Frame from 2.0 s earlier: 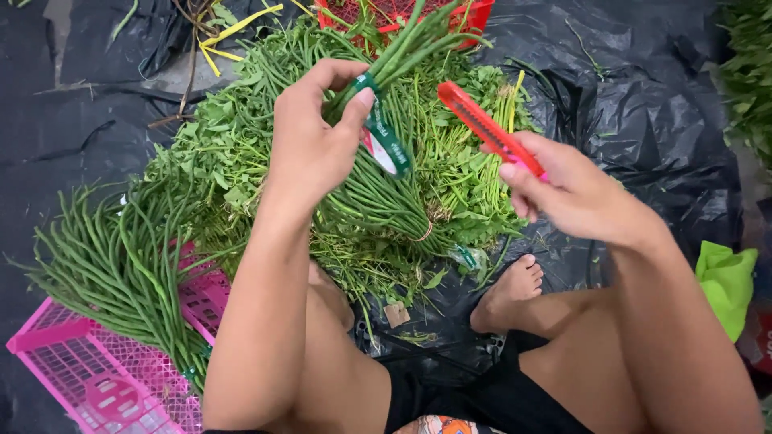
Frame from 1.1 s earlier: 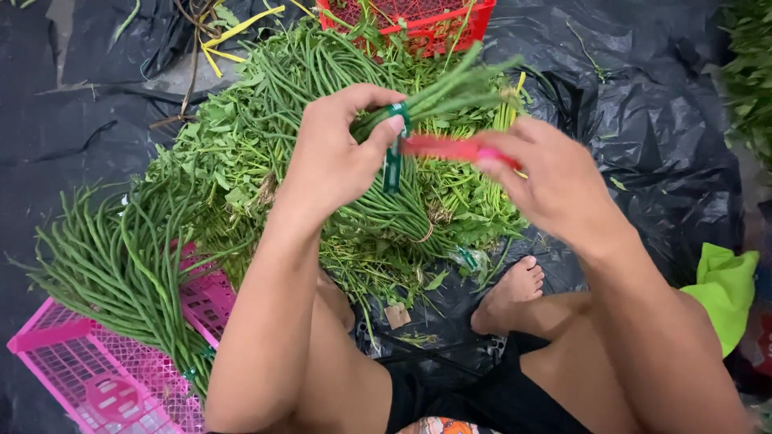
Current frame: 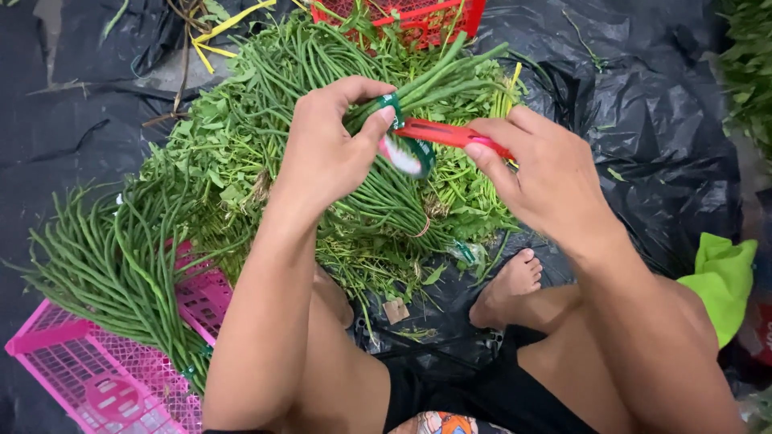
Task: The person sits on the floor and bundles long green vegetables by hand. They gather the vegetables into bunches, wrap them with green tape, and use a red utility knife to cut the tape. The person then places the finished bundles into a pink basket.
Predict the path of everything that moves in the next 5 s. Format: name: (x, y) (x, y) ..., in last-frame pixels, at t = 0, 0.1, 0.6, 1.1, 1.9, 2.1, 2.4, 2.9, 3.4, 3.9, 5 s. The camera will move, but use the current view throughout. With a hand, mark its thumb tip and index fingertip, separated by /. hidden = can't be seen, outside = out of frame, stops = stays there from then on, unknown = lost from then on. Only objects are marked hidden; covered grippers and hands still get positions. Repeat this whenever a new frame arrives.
bunch of long green beans: (392, 106) (394, 105) (363, 80) (402, 96) (436, 95) (439, 92) (448, 99) (454, 103) (461, 109) (482, 154) (508, 165)
red utility knife: (456, 136) (454, 134) (509, 94) (530, 84) (557, 82) (558, 85) (554, 80) (544, 88) (542, 85) (510, 120) (593, 105)
roll of green tape: (408, 153) (415, 140) (451, 89) stops
left hand: (382, 115)/(388, 92) (383, 115)/(388, 92) (357, 88)/(360, 68) (398, 100)/(407, 82) (427, 94)/(435, 73) (428, 92)/(434, 72) (431, 99)/(434, 82) (439, 102)/(448, 100) (454, 112)/(451, 99) (480, 167)/(480, 148) (501, 180)/(473, 163)
right hand: (472, 149)/(470, 128) (471, 143)/(467, 126) (529, 116)/(520, 114) (492, 127)/(499, 119) (483, 113)/(520, 129) (478, 115)/(522, 125) (470, 109)/(518, 120) (467, 113)/(511, 121) (474, 113)/(503, 124) (478, 145)/(476, 140) (496, 135)/(540, 160)

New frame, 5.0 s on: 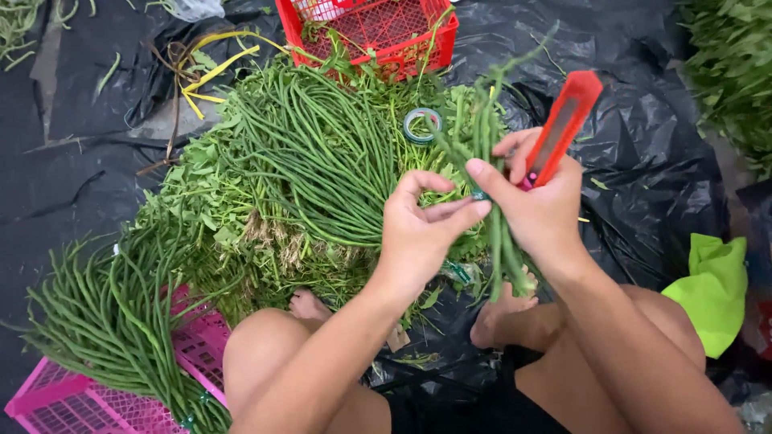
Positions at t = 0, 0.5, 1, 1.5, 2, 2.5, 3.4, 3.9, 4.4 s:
bunch of long green beans: (485, 193) (459, 214) (410, 179) (455, 207) (451, 202) (454, 205) (443, 188) (297, 148) (325, 196)
red utility knife: (557, 133) (482, 168) (511, 128) (555, 107) (521, 115) (521, 127) (477, 122) (388, 141) (421, 146)
left hand: (480, 208)/(453, 193) (457, 215)/(464, 203) (425, 189)/(417, 167) (476, 221)/(476, 203) (466, 203)/(446, 194) (461, 218)/(447, 194) (444, 203)/(456, 171) (311, 165)/(297, 128) (353, 196)/(328, 187)
right hand: (470, 166)/(514, 186) (454, 172)/(482, 203) (492, 145)/(477, 164) (533, 102)/(500, 68) (500, 131)/(494, 148) (503, 119)/(496, 172) (449, 145)/(448, 143) (400, 161)/(389, 120) (441, 163)/(432, 143)

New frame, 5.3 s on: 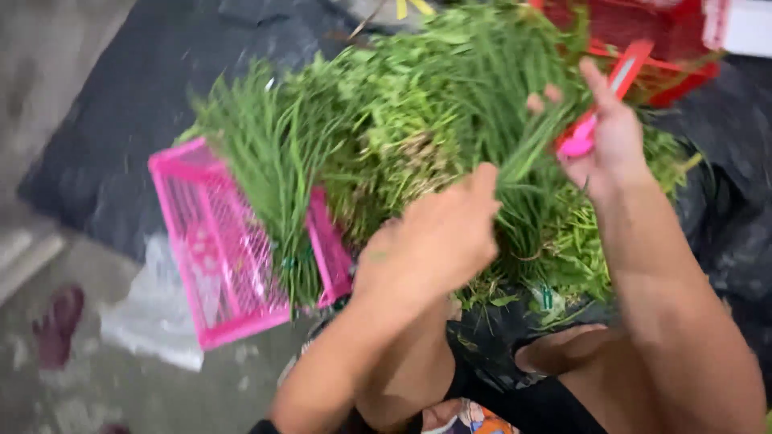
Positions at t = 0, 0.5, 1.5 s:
bunch of long green beans: (504, 183) (249, 230) (308, 215)
red utility knife: (607, 99) (280, 46) (621, 212)
left hand: (484, 210)/(477, 204) (271, 236)/(257, 223) (621, 179)/(612, 159)
right hand: (590, 71)/(578, 71) (245, 61)/(255, 59) (600, 223)/(600, 238)

